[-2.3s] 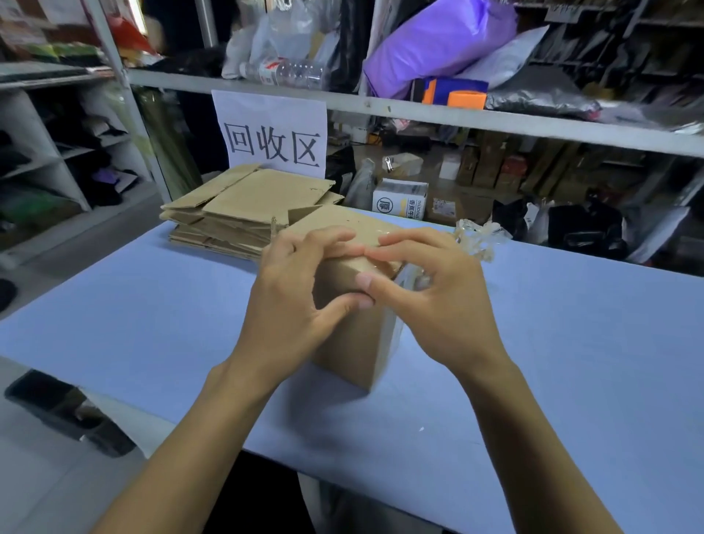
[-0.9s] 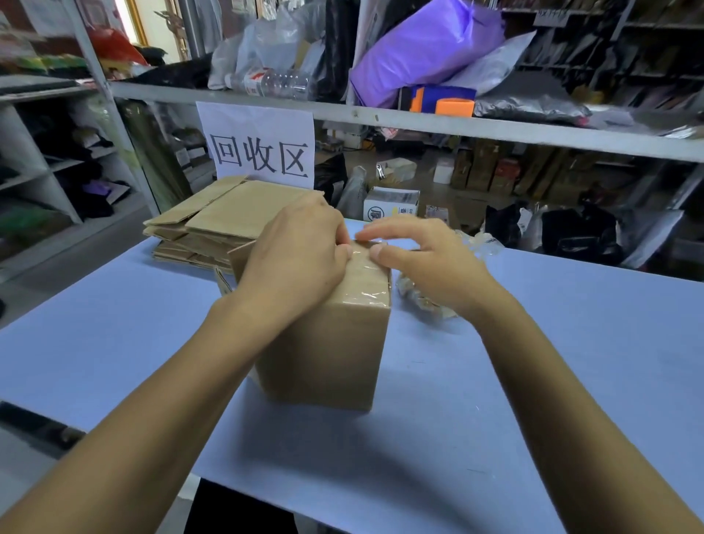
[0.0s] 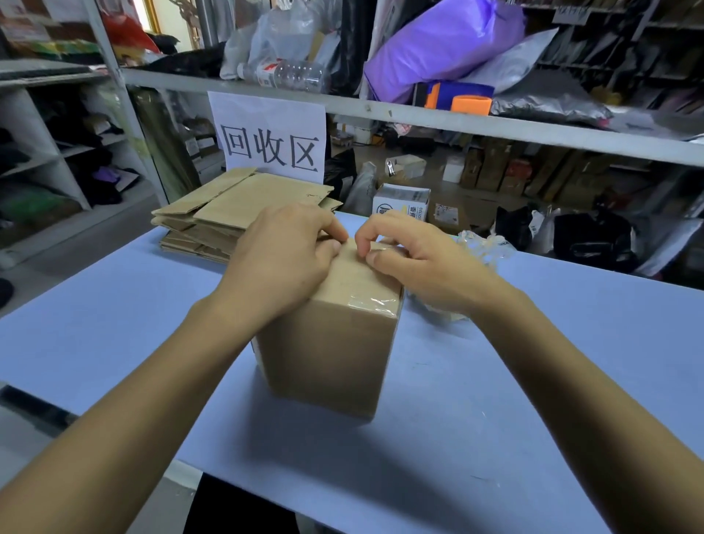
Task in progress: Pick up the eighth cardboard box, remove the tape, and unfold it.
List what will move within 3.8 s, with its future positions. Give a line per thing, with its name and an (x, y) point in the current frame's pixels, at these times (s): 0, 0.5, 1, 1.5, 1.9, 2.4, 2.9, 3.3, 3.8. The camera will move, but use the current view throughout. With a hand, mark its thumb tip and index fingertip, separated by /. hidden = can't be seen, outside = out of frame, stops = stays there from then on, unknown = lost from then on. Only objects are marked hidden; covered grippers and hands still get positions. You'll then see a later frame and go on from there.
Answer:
small brown cardboard box: (328, 328) (333, 323) (342, 331) (342, 335) (340, 334) (336, 332) (331, 332) (334, 335) (341, 339)
strip of clear packing tape: (376, 297) (370, 323) (371, 314) (372, 314) (372, 313) (370, 310) (360, 300) (359, 300) (374, 298)
left hand: (335, 237)/(347, 235) (357, 253)/(359, 249) (360, 263)/(367, 266) (356, 253)/(361, 266) (351, 253)/(356, 269) (359, 261)/(362, 267) (359, 245)/(359, 256) (344, 260)/(364, 255) (368, 278)/(365, 282)
right hand: (369, 256)/(360, 260) (364, 282)/(372, 262) (344, 338)/(366, 243) (345, 335)/(363, 244) (346, 335)/(364, 245) (341, 333)/(362, 242) (329, 318)/(344, 256) (376, 279)/(370, 286) (376, 266)/(364, 266)

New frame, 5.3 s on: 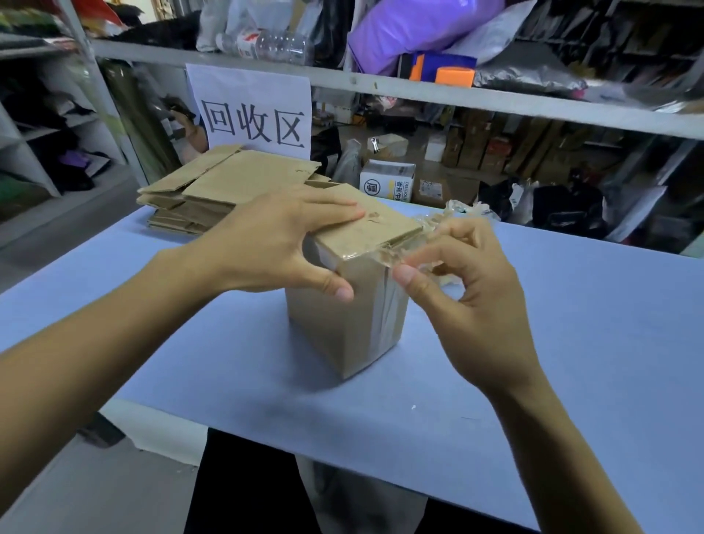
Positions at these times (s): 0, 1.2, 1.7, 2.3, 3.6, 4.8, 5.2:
small brown cardboard box: (350, 281) (364, 287) (366, 284) (354, 259) (365, 281) (365, 288) (370, 285)
strip of clear packing tape: (396, 255) (410, 274) (416, 284) (409, 279) (413, 223) (432, 257) (436, 261)
left hand: (356, 292)/(362, 207) (405, 298)/(378, 216) (413, 301)/(376, 215) (384, 208)/(355, 177) (394, 258)/(403, 245) (409, 279)/(414, 236) (407, 279)/(411, 237)
right hand: (388, 275)/(398, 275) (391, 278)/(420, 282) (406, 268)/(408, 282) (385, 310)/(407, 259) (383, 242)/(419, 225) (423, 298)/(421, 263) (439, 253)/(432, 258)

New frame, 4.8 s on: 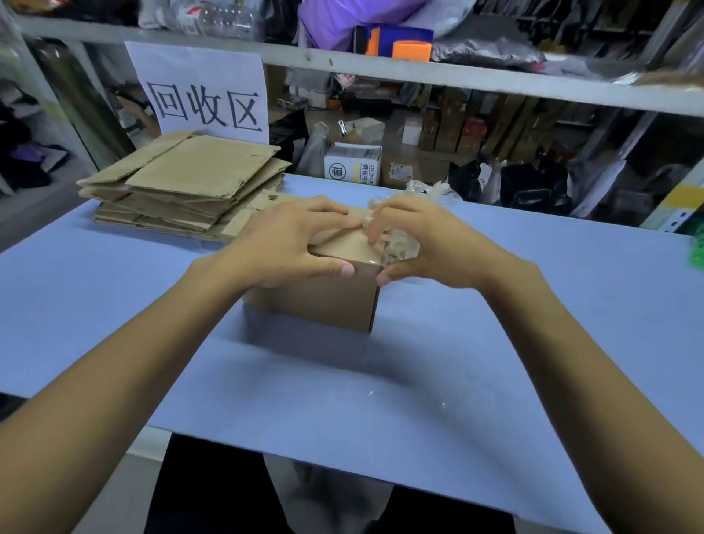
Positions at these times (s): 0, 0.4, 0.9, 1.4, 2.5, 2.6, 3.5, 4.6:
small brown cardboard box: (313, 275) (319, 272) (329, 273) (322, 275) (321, 253) (330, 252) (327, 246) (321, 244)
strip of clear packing tape: (383, 240) (389, 244) (397, 250) (390, 261) (402, 242) (405, 250) (440, 204) hidden
left hand: (356, 264)/(365, 218) (355, 264)/(362, 220) (353, 262)/(364, 221) (354, 264)/(362, 222) (380, 265)/(357, 227) (367, 267)/(359, 226) (318, 264)/(332, 223) (230, 243)/(232, 254)
right hand: (374, 283)/(372, 247) (392, 236)/(384, 241) (407, 247)/(385, 237) (364, 279)/(390, 264) (405, 248)/(409, 229) (413, 251)/(414, 237) (435, 213)/(442, 210) (328, 255)/(328, 210)

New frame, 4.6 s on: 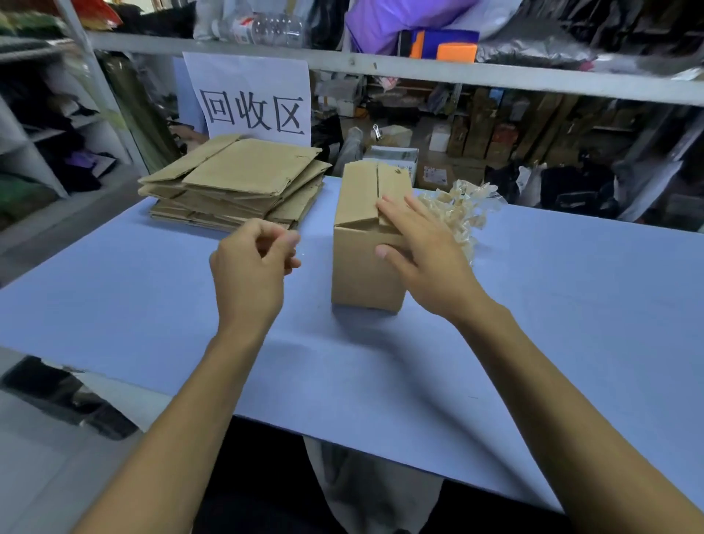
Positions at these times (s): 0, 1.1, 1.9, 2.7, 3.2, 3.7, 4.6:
small brown cardboard box: (372, 237) (326, 228) (325, 226) (320, 261) (328, 280) (353, 239) (322, 175)
left hand: (288, 233)/(291, 244) (358, 238)/(363, 217) (287, 231)/(250, 213) (296, 272)/(189, 175) (227, 241)/(242, 272) (252, 174)/(281, 193) (268, 205)/(200, 118)
right hand: (380, 247)/(380, 204) (431, 244)/(426, 239) (379, 273)/(387, 240) (382, 245)/(397, 253) (398, 265)/(388, 264) (463, 209)/(432, 209) (396, 209)/(461, 137)

